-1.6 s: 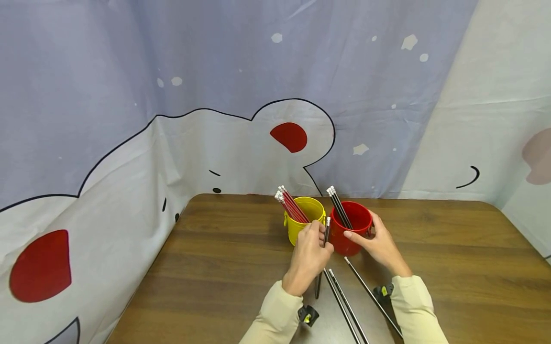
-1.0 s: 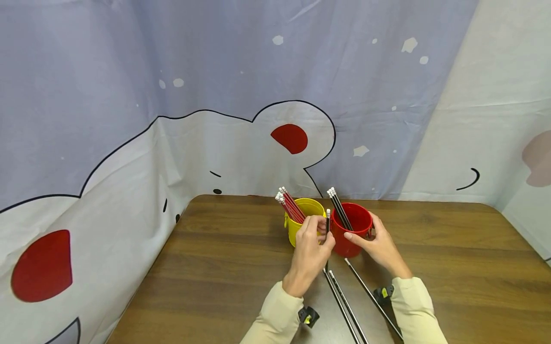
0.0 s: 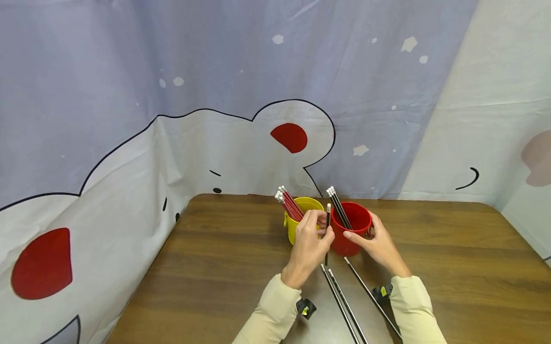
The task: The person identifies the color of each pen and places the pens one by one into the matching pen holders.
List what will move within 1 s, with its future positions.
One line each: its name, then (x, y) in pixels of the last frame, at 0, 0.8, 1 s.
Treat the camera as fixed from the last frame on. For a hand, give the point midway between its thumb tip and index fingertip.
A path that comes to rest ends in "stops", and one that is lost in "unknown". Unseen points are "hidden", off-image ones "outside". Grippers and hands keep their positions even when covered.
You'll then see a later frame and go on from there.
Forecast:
black pencil with white eraser: (327, 236) (334, 208) (338, 199)
left hand: (328, 221) (334, 194) (339, 185)

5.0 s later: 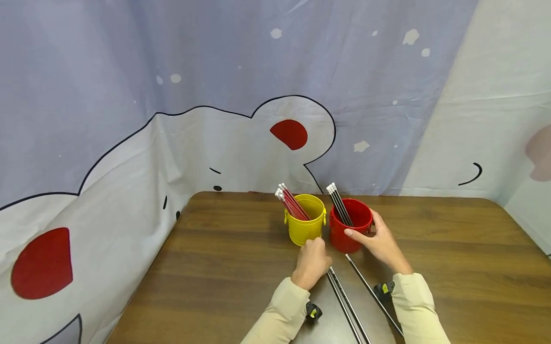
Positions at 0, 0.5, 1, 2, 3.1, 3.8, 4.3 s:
black pencil with white eraser: (342, 304) (342, 304) (343, 306) (322, 305) (326, 288) (329, 275) (332, 263)
left hand: (323, 256) (330, 267) (329, 273) (327, 270) (327, 255) (327, 246) (330, 234)

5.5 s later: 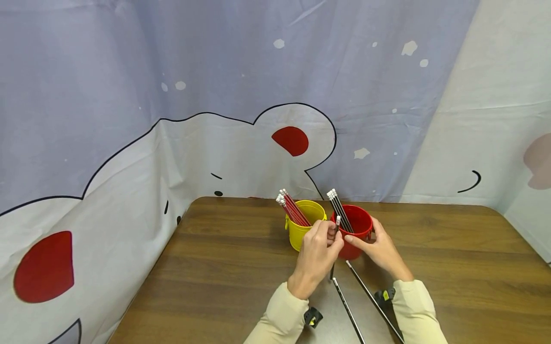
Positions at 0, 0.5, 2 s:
black pencil with white eraser: (335, 248) (337, 249) (349, 190)
left hand: (337, 232) (338, 232) (351, 171)

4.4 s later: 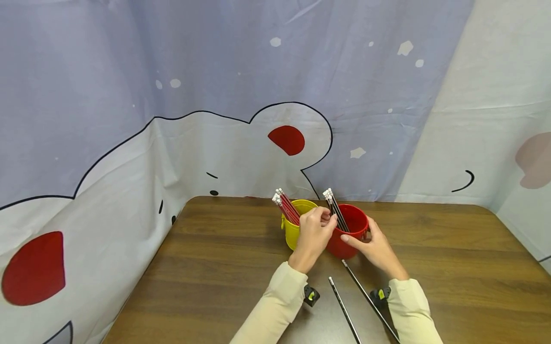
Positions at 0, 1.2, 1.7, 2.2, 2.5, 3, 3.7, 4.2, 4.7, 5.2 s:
black pencil with white eraser: (345, 312) (345, 312) (346, 315) (332, 315) (330, 314) (332, 312) (333, 300) (332, 278) (334, 260) (335, 251)
left hand: (332, 214) (331, 274) (333, 285) (334, 285) (335, 284) (334, 281) (336, 267) (332, 246) (337, 236) (338, 233)

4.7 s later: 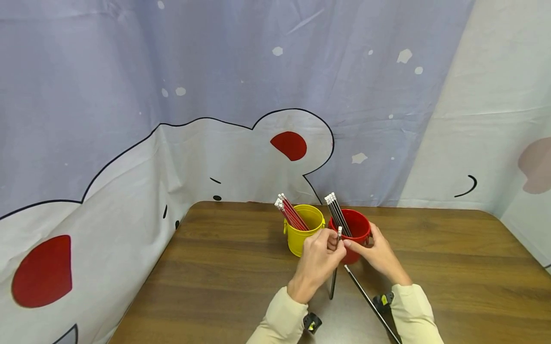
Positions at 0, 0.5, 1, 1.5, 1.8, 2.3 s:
black pencil with white eraser: (336, 264) (337, 255) (338, 255) (342, 243) (338, 228) (338, 205)
left hand: (339, 240) (339, 237) (340, 237) (343, 225) (339, 209) (340, 183)

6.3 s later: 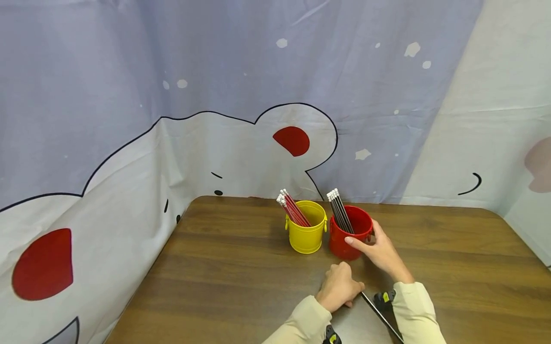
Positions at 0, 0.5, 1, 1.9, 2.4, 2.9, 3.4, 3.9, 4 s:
black pencil with white eraser: (374, 307) (350, 309) (341, 308) (342, 299) (344, 292) (341, 288) (341, 275) (342, 263) (343, 260)
left hand: (355, 285) (345, 281) (345, 279) (345, 275) (346, 269) (344, 264) (341, 254) (343, 245) (344, 244)

